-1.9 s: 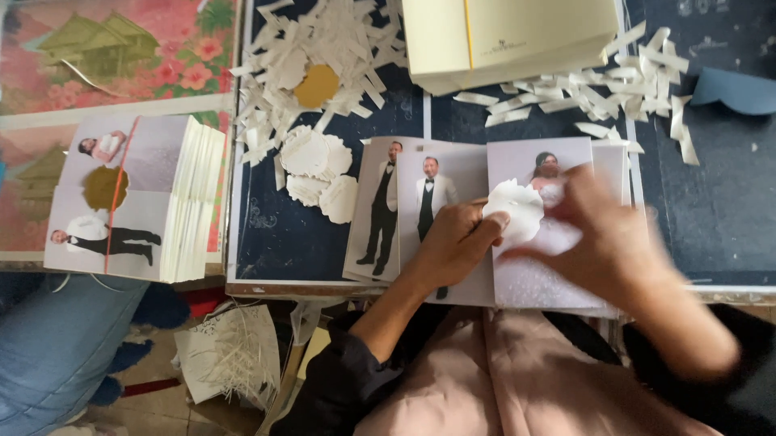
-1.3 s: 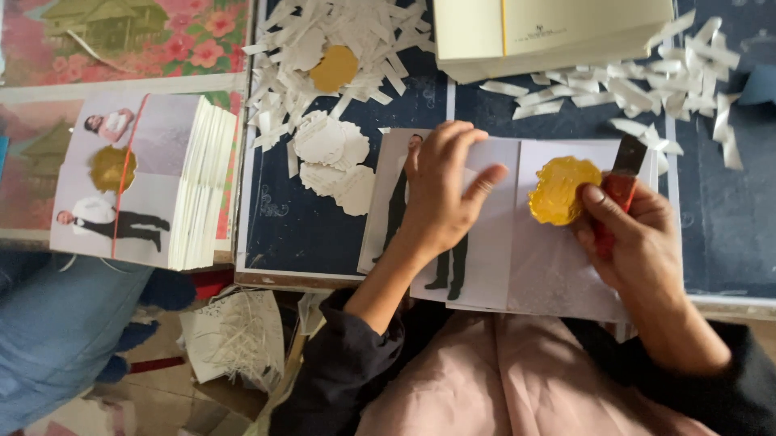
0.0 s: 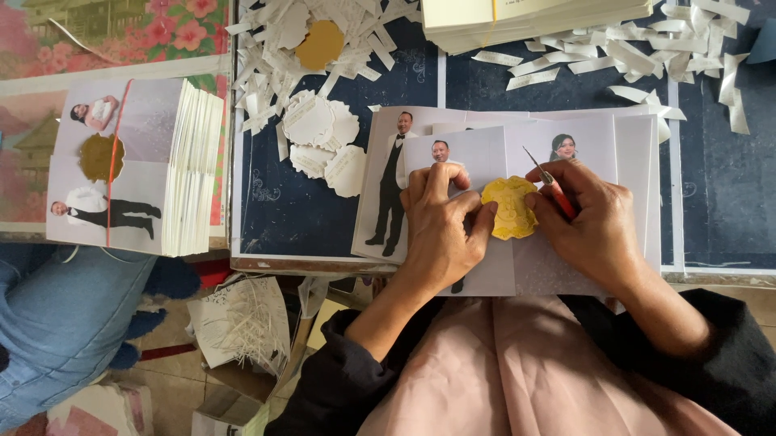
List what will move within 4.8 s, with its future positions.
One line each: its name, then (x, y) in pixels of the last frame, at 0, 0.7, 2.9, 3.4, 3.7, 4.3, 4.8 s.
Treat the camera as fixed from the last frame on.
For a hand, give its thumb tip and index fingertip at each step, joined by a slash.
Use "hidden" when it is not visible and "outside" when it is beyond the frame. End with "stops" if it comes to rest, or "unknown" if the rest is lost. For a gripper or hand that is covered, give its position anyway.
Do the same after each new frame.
red utility knife: (553, 189) (723, 135) stops
folded wedding invitation with couple photo: hidden hidden outside (462, 9) (458, 16) (543, 206) (511, 206)
stack of cream-backed invitations: (536, 17) outside outside stops
left hand: (495, 205)/(475, 219) (604, 23)/outside (436, 90)/(415, 71) (517, 248)/(502, 173) (517, 250)/(497, 176) (419, 184)/(436, 157) (541, 304)/(541, 214)
right hand: (534, 197)/(532, 184) outside outside (498, 151)/outside (464, 146)/(518, 107) (639, 277)/(637, 261) (622, 266)/(580, 211)

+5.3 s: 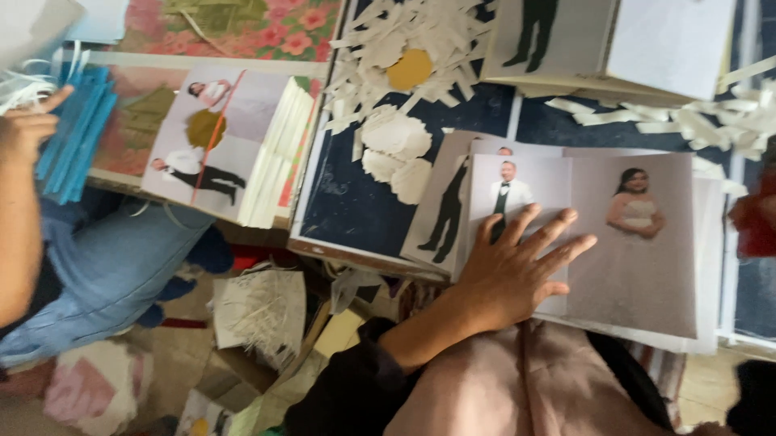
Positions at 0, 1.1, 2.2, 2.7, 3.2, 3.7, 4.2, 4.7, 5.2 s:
red utility knife: hidden hidden hidden hidden hidden (656, 207) (649, 211) (641, 213) outside
gold scalloped seal with white back: hidden (525, 186) (576, 206) (576, 176) (608, 187) (593, 219) (585, 223) (584, 224) (579, 226)
left hand: (566, 286)/(589, 237) (538, 199)/(533, 176) (570, 209)/(578, 190) (577, 196)/(601, 189) (555, 201)/(568, 187) (576, 215)/(555, 223) (571, 218)/(550, 226) (572, 219)/(547, 227) (566, 222)/(542, 232)
right hand: (724, 207)/(723, 190) (586, 198)/(587, 185) unknown

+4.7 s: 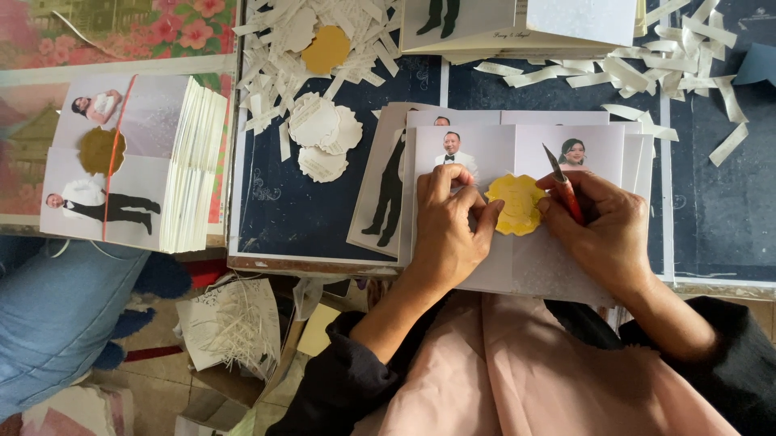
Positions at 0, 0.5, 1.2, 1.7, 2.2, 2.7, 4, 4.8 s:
red utility knife: (565, 189) (705, 149) (620, 219) (560, 267) (529, 229) (527, 229) (517, 223) (590, 211)
gold scalloped seal with white back: (314, 120) (314, 120) (314, 120) (314, 120) (311, 114) (344, 120) (507, 193) (533, 219)
folded wedding invitation with couple photo: (521, 19) (521, 19) (519, 58) (538, 234) (530, 225) stops
left hand: (501, 203)/(479, 214) (498, 206)/(475, 220) (494, 204)/(486, 202) (472, 205)/(434, 151) (329, 131)/(288, 127) (352, 142)/(342, 139) (505, 216)/(499, 184) (514, 217)/(495, 233)
right hand: (545, 200)/(544, 185) (661, 153)/(685, 137) (571, 146)/(587, 175) (527, 296)/(508, 232) (501, 256)/(485, 206) (499, 259)/(485, 203) (541, 218)/(536, 206) (554, 218)/(556, 194)

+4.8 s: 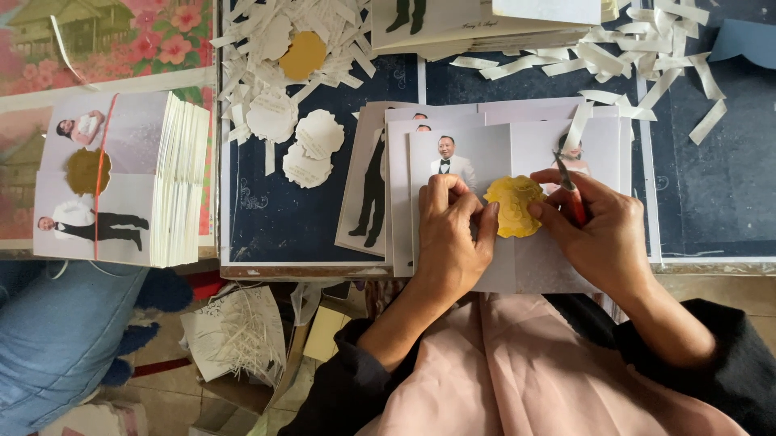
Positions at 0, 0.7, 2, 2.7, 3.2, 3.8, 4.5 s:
red utility knife: (570, 194) hidden (516, 234) hidden hidden (558, 173) (541, 172)
gold scalloped seal with white back: (319, 133) (319, 133) (311, 123) (499, 188) (491, 187) (495, 193) (493, 197)
folded wedding invitation with couple photo: (487, 15) outside (492, 202) stops
left hand: (494, 205)/(477, 223) (495, 214)/(464, 219) (295, 128)/(298, 109) (495, 205)/(506, 197) (476, 203)/(504, 201) (475, 192)/(458, 201) (480, 196)/(456, 210)
right hand: (534, 203)/(535, 179) (525, 51)/(547, 56) (498, 257)/(487, 207) (527, 217)/(507, 170) (529, 217)/(552, 157) (512, 188)/(521, 165) (512, 189)/(514, 173)

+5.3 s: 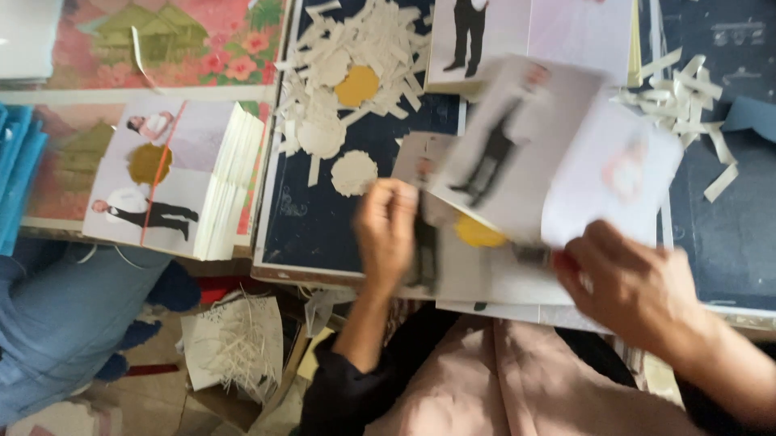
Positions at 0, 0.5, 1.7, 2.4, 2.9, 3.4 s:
red utility knife: (560, 263) (567, 262) (533, 235) (529, 214) hidden hidden
gold scalloped seal with white back: (321, 136) (321, 136) (323, 132) (519, 198) stops
folded wedding invitation with couple photo: (558, 157) (527, 223) (527, 231) stops
left hand: (411, 192)/(414, 196) (485, 238)/(461, 197) (329, 143)/(302, 127) (504, 208)/(511, 229) (509, 214)/(523, 226) (505, 213)/(522, 225)
right hand: (559, 245)/(582, 259) (542, 279)/(542, 239) (506, 249)/(516, 200) (531, 225)/(520, 175) (534, 224)/(514, 179) (562, 228)/(567, 180)

